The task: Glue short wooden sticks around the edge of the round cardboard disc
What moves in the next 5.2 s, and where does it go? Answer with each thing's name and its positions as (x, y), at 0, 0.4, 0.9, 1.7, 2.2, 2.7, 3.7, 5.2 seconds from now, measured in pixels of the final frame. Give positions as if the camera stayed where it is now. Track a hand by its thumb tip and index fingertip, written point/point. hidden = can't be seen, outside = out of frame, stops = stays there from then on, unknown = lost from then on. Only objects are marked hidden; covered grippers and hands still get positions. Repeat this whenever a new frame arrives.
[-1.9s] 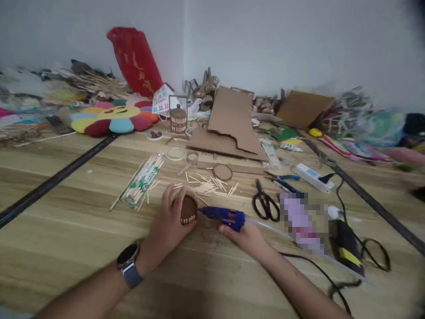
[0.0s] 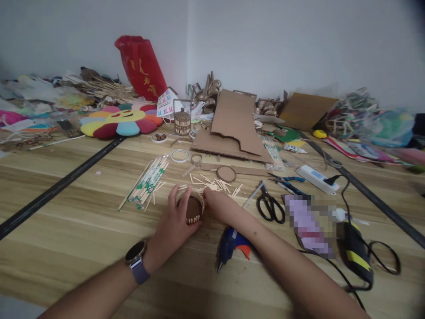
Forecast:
blue hot glue gun: (232, 242) (232, 242) (232, 242) (232, 242) (232, 242) (232, 242) (234, 239) (240, 227)
short wooden stick: (203, 204) (203, 210) (204, 216) hidden hidden hidden hidden hidden
right hand: (208, 203)/(203, 198) (218, 202)/(214, 205) (206, 216)/(201, 219) (200, 219)/(201, 220) (199, 220)/(202, 219) (201, 219)/(202, 220) (253, 262)/(255, 247) (229, 233)/(236, 236)

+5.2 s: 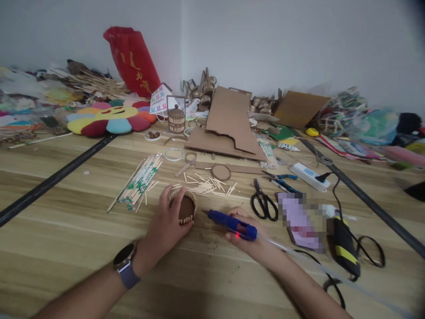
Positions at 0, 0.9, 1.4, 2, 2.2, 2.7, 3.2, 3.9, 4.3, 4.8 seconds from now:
blue hot glue gun: (234, 226) (221, 227) (220, 227) (221, 227) (221, 227) (232, 221) (232, 244) stops
short wooden stick: hidden hidden hidden hidden hidden hidden (229, 190) (228, 186) (229, 197) (201, 216)
right hand: (222, 233)/(230, 235) (210, 236)/(216, 234) (210, 234)/(215, 232) (211, 234)/(216, 232) (211, 234)/(216, 232) (223, 234)/(225, 237) (237, 223)/(253, 237) (227, 194)/(223, 195) (230, 190)/(226, 192) (203, 214)/(199, 218)

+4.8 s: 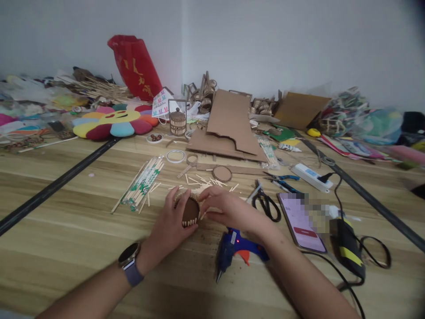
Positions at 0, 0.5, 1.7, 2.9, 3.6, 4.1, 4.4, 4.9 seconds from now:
right hand: (205, 215)/(201, 219) (199, 220)/(197, 223) (194, 217)/(198, 218) (198, 216)/(191, 210) (201, 218)/(195, 214) (194, 219)/(195, 220) (195, 219)/(193, 219) (245, 245)/(248, 246)

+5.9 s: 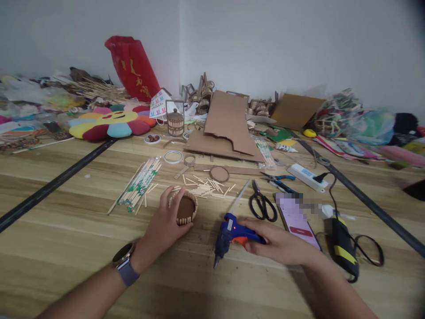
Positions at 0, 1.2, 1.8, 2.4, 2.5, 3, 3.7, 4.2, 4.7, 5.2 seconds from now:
blue hot glue gun: (230, 232) (220, 229) (220, 228) (219, 228) (219, 229) (219, 229) (221, 229) (225, 246) stops
right hand: (244, 246)/(235, 241) (212, 236)/(223, 239) (212, 236)/(222, 238) (211, 237)/(221, 238) (211, 237)/(221, 238) (211, 238)/(220, 239) (210, 237)/(219, 237) (227, 237)/(245, 252) (234, 188)/(228, 184) (232, 187)/(227, 184)

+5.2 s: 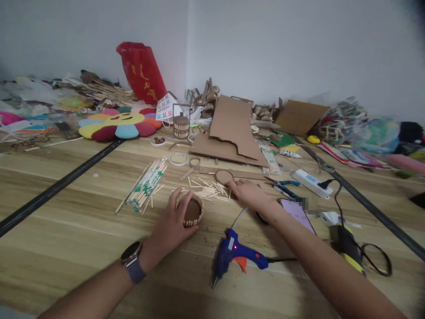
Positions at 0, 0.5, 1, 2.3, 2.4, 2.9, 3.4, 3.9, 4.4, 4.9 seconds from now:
short wooden stick: (231, 192) (228, 196) (200, 219) hidden hidden hidden hidden hidden hidden hidden
right hand: (236, 191)/(230, 188) (232, 195)/(227, 197) (202, 218)/(197, 220) (196, 221)/(195, 218) stops

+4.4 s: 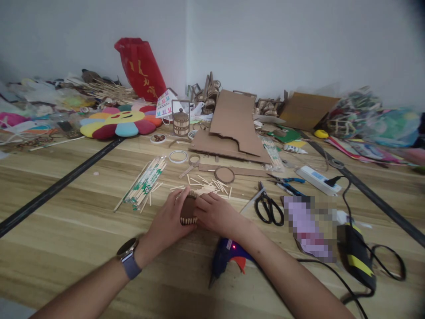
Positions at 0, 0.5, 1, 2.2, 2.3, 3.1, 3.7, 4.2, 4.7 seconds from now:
round cardboard disc rimmed with sticks: (189, 208) (189, 207) (189, 208) (190, 208) (189, 209) (188, 210) (189, 209) (228, 168) (248, 172)
left hand: (189, 220)/(190, 187) (190, 220)/(188, 187) (190, 221)/(189, 188) (189, 220)/(189, 188) (189, 220)/(189, 188) (194, 237)/(193, 191) (164, 186)/(171, 200) (168, 190)/(174, 201) (177, 197)/(181, 207)
right hand: (196, 216)/(197, 215) (197, 218)/(197, 215) (196, 216)/(198, 215) (196, 216)/(196, 215) (196, 216)/(196, 216) (194, 230)/(191, 218) (189, 226)/(192, 222) (227, 177)/(229, 178) (244, 178)/(245, 178)

